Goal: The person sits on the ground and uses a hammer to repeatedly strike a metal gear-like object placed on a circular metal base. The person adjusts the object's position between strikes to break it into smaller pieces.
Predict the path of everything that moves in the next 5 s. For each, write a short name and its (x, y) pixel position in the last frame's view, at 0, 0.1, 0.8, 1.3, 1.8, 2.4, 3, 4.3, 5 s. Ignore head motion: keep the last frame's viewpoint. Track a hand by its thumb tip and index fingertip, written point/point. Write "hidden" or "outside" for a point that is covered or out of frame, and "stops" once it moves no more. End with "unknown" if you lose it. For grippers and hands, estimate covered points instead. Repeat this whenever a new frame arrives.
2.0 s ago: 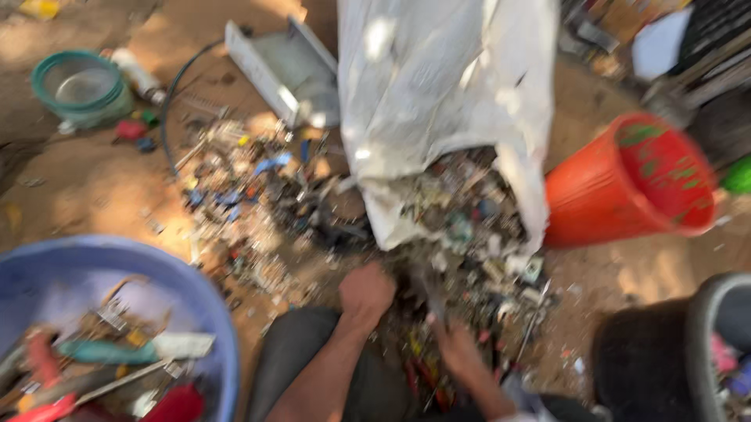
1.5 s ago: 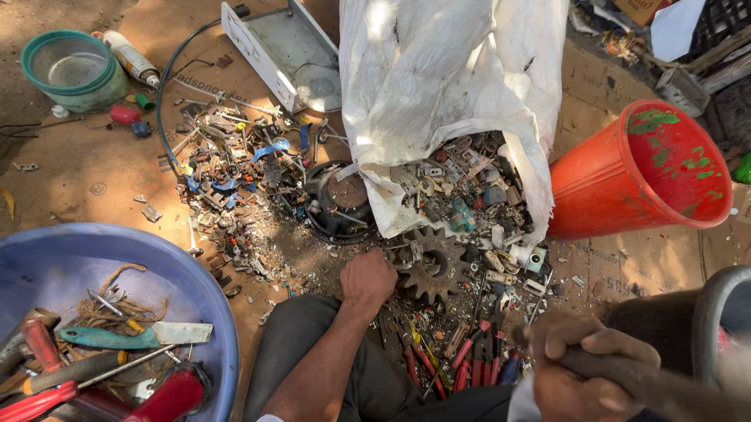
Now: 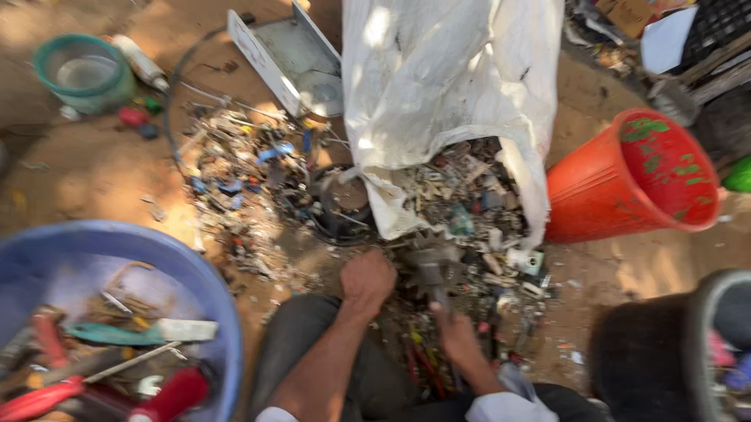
steel hammer: (435, 287) (447, 302) (452, 328) (447, 317) stops
red-handled pliers: (476, 340) (476, 340) (476, 340) (464, 333) (501, 307) (412, 316) (407, 319) (398, 346) (416, 368)
small boxy metal component: hidden hidden (431, 298) (389, 286) (394, 273) (397, 272) (394, 281) (393, 294) (407, 302)
left hand: (383, 260)/(379, 267) (384, 264)/(378, 265) (423, 309)/(415, 287) (386, 272)/(387, 267) (390, 265)/(392, 260) (393, 267)/(384, 262) (395, 275)/(383, 277) (403, 275)/(404, 275) (412, 285)/(410, 283)
right hand: (437, 314)/(443, 320) (447, 315)/(440, 328) (451, 303)/(451, 298) (476, 331)/(486, 332) (509, 328)/(503, 337) (420, 369)/(422, 331) (414, 366)/(418, 346) outside/(414, 412) outside/(429, 421)

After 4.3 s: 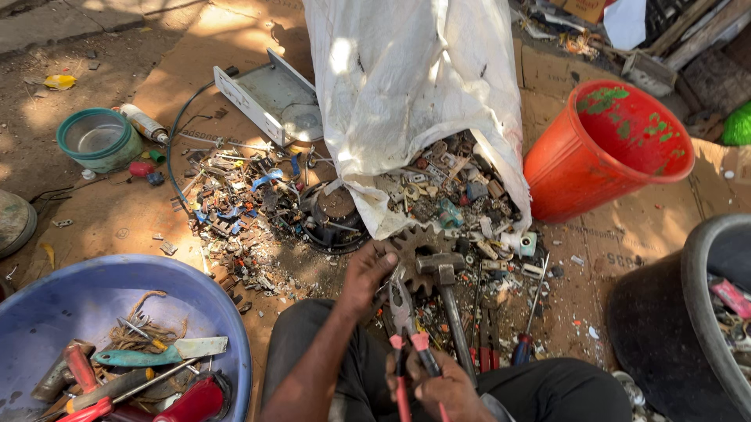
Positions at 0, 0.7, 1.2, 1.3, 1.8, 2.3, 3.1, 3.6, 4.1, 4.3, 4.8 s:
red-handled pliers: (407, 335) (424, 353) (405, 337) (406, 337) (425, 335) (434, 324) (476, 322) (436, 309) (432, 328) (432, 319) (441, 310)
small boxy metal component: (387, 279) (400, 283) (388, 273) (388, 273) (399, 269) (406, 279) (404, 291) (399, 287) (407, 288) (415, 274) (417, 278)
left hand: (393, 260)/(396, 260) (401, 265)/(401, 266) (363, 262)/(383, 266) (378, 286)/(370, 270) (393, 255)/(396, 248) (399, 258)/(401, 247) (407, 277)/(418, 279) (402, 276)/(412, 278) (411, 271)/(422, 264) (415, 262)/(426, 251) (415, 280)/(413, 269)
right hand: (423, 395)/(419, 382) (443, 408)/(436, 390) (424, 405)/(417, 387) (422, 409)/(410, 385) (431, 383)/(429, 382) (444, 366)/(435, 332) (495, 365)/(471, 333) (446, 349)/(442, 314) (446, 380)/(445, 367) (436, 375)/(436, 359) (434, 350)/(433, 334)

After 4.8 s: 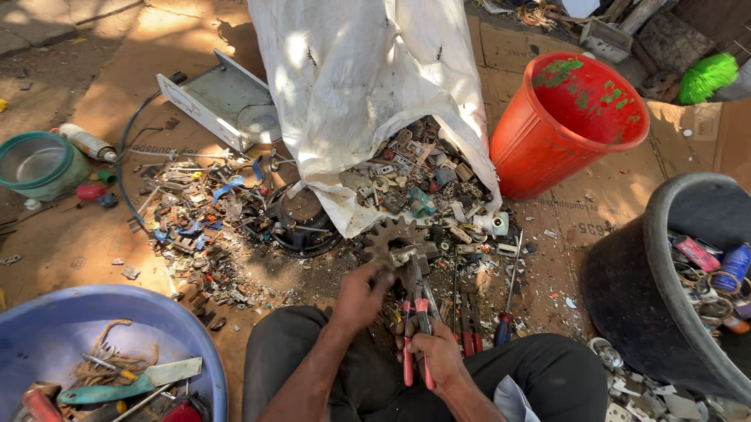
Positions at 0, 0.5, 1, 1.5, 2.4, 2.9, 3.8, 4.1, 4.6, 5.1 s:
steel hammer: (426, 287) (426, 287) (421, 296) (488, 302) (398, 262) (394, 257) (431, 247) (508, 279) (553, 230) (423, 298)
red-handled pliers: (417, 307) (478, 270) (446, 294) stops
small boxy metal component: (391, 277) (364, 273) (367, 250) stops
left hand: (387, 279)/(386, 267) (369, 263)/(370, 265) (366, 261)/(353, 261) (369, 261)/(353, 262) (365, 267)/(349, 259) (365, 266)/(349, 257) (358, 258)/(346, 252) (362, 264)/(349, 257) (361, 262)/(349, 258) (356, 259)/(346, 256)
right hand: (414, 347)/(411, 332) (470, 306)/(468, 298) (416, 297)/(413, 308) (430, 289)/(432, 289) (397, 285)/(409, 288) (390, 284)/(407, 286) (431, 274)/(428, 290) (448, 289)/(437, 275) (492, 268)/(465, 257) (414, 301)/(418, 322)

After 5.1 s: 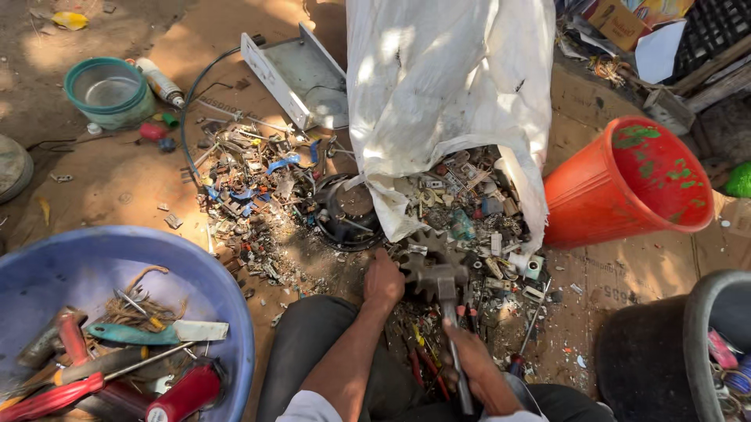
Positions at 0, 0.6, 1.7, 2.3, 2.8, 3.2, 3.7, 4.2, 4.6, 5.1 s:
steel hammer: (449, 316) (433, 339) stops
small boxy metal component: (408, 252) (442, 307) (446, 343) (419, 325) (397, 310) (420, 335) (424, 350) (465, 395) (498, 387) (450, 323)
small shiny metal fragment: hidden hidden hidden hidden (477, 333) outside hidden hidden hidden hidden
left hand: (394, 262)/(384, 256) (441, 316)/(439, 302) (423, 365)/(438, 348) (430, 344)/(437, 341) (410, 316)/(409, 310) (418, 322)/(427, 310) (416, 319)/(432, 325) (446, 371)/(465, 374) (434, 357)/(457, 365) (424, 315)/(428, 306)
right hand: (445, 318)/(443, 340) (466, 305)/(461, 317) (458, 331)/(456, 348) (461, 338)/(454, 357) (497, 326)/(475, 321) outside outside outside outside/(525, 416) (483, 346)/(478, 334)

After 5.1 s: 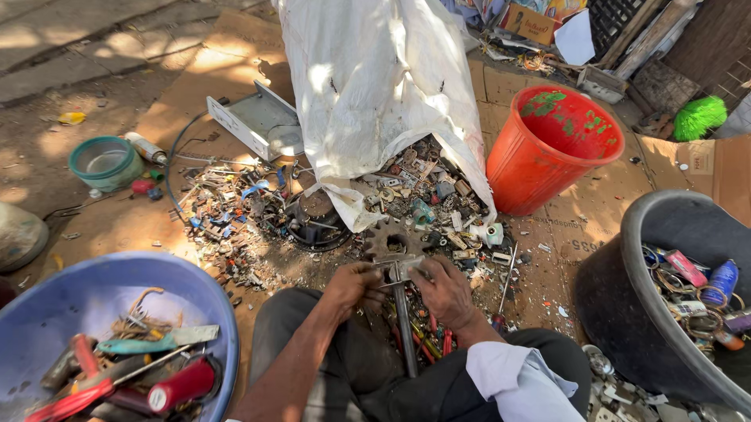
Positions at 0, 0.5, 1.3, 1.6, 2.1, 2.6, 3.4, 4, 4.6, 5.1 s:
steel hammer: (401, 305) (404, 309) (400, 262) (418, 247) (429, 249) (410, 298) (413, 283) (413, 283) (405, 278) (399, 274)
small boxy metal component: (395, 272) (381, 241) (366, 239) (372, 233) (367, 239) (371, 232) (393, 263) (387, 264) (395, 246) (365, 256)
left hand: (378, 274)/(383, 269) (360, 246)/(358, 247) (357, 251)/(355, 257) (358, 248)/(355, 255) (358, 251)/(357, 258) (359, 240)/(359, 239) (384, 248)/(382, 248) (382, 244)/(377, 237) (375, 248)/(364, 253) (360, 259)/(359, 259)
right hand: (419, 279)/(411, 269) (407, 275)/(420, 272) (402, 277)/(415, 275) (413, 271)/(419, 262) (424, 265)/(445, 260) (393, 297)/(399, 307) (406, 268)/(403, 264) (400, 272)/(394, 271) (397, 257)/(393, 254) (402, 285)/(413, 272)

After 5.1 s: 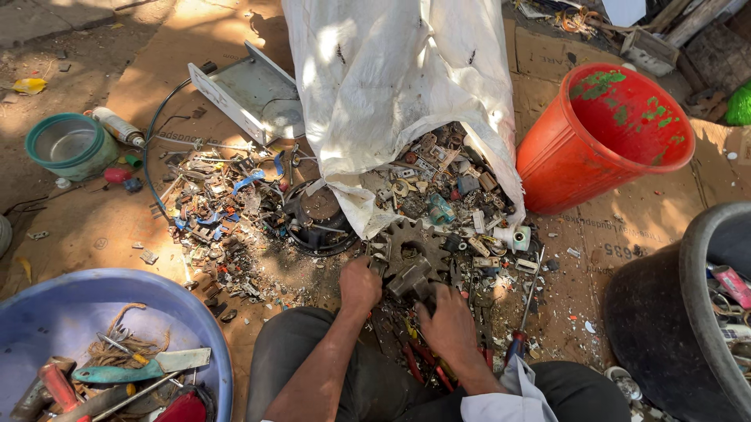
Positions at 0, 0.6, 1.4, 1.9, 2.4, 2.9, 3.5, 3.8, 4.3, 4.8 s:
steel hammer: (420, 293) (448, 275) (410, 261) (417, 255) (437, 284) (429, 317) stops
small boxy metal component: (379, 265) (381, 266) (381, 262) (380, 260) (380, 254) (416, 282) (748, 309) hidden hidden hidden
left hand: (373, 268)/(372, 267) (374, 273)/(370, 274) (377, 271)/(370, 274) (380, 270)/(378, 280) (376, 259)/(384, 269) (412, 284)/(409, 296) (411, 251)/(402, 252) (423, 231)/(411, 223) (361, 222)/(349, 214) (406, 263)/(398, 254)
right hand: (421, 304)/(435, 287) (435, 297)/(435, 297) (416, 277)/(431, 285) (420, 275)/(427, 281) (435, 289)/(431, 304) (426, 312)/(439, 303) (658, 296)/(662, 291) (502, 279)/(501, 270) (493, 280)/(494, 274) (474, 293)/(477, 278)

